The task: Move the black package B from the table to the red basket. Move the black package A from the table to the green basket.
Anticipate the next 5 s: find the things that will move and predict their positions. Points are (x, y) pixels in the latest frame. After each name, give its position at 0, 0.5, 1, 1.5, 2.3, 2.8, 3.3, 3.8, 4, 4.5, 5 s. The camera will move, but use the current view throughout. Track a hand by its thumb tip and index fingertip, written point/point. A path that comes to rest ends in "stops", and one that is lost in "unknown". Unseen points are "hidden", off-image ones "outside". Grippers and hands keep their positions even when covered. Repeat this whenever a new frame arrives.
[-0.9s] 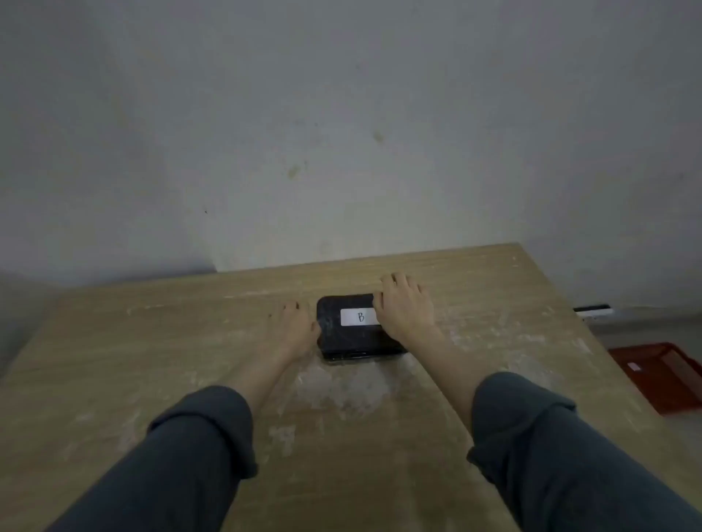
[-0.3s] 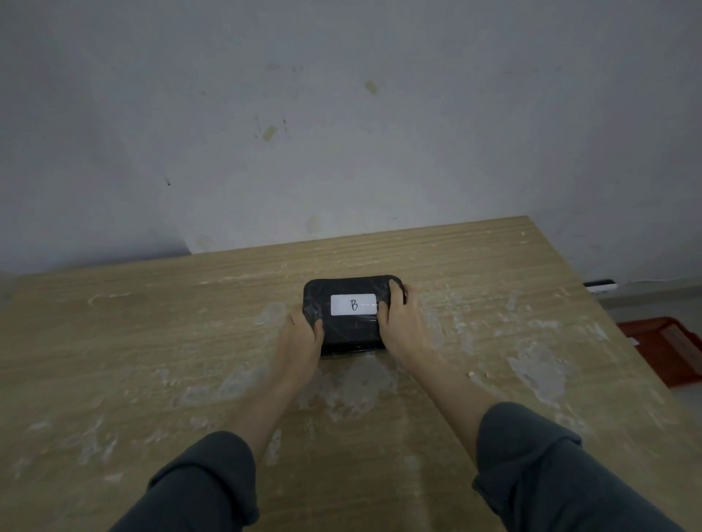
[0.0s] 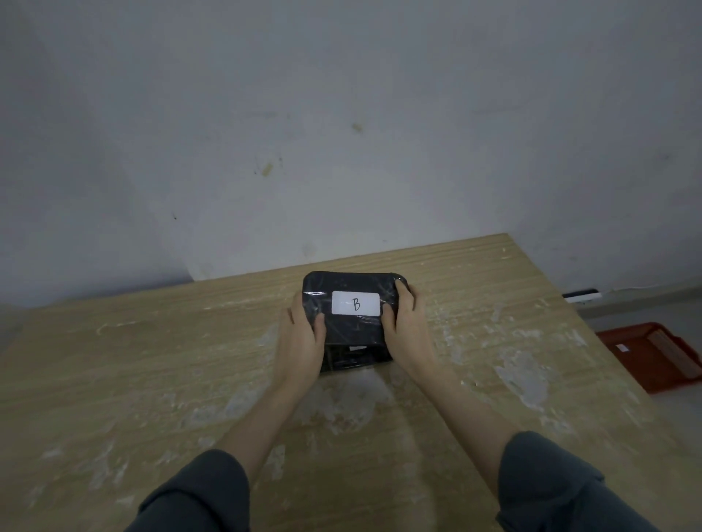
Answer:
black package labeled B: (355, 308) (509, 308) outside outside outside outside (647, 363) (647, 372) stops
left hand: (319, 311)/(299, 285) (463, 305)/(450, 258) outside outside outside outside (647, 363)/(633, 355) (644, 370)/(632, 367) (665, 356)/(653, 355) outside outside
right hand: (388, 303)/(400, 278) (563, 313)/(582, 281) outside outside outside outside (668, 357)/(668, 348) (669, 364)/(667, 357) (696, 345)/(691, 337) outside outside

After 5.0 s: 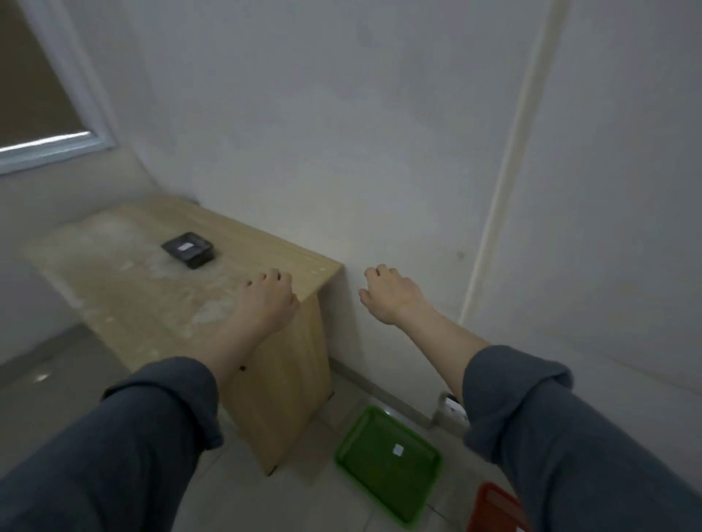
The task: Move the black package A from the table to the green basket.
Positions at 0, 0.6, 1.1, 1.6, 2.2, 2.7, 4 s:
black package labeled A: (188, 249) (188, 249) (188, 249) (188, 249) (193, 250) (176, 235) (207, 266)
left hand: (293, 291)/(285, 279) (91, 247)/(91, 240) (110, 206)/(112, 203) (153, 211)/(158, 210) (176, 239)/(181, 241) (193, 213)/(199, 208) (205, 234)/(218, 248)
right hand: (363, 285)/(372, 276) (163, 244)/(180, 238) (169, 209)/(182, 208) (192, 223)/(203, 224) (206, 246)/(220, 245) (198, 216)/(213, 219) (219, 266)/(227, 285)

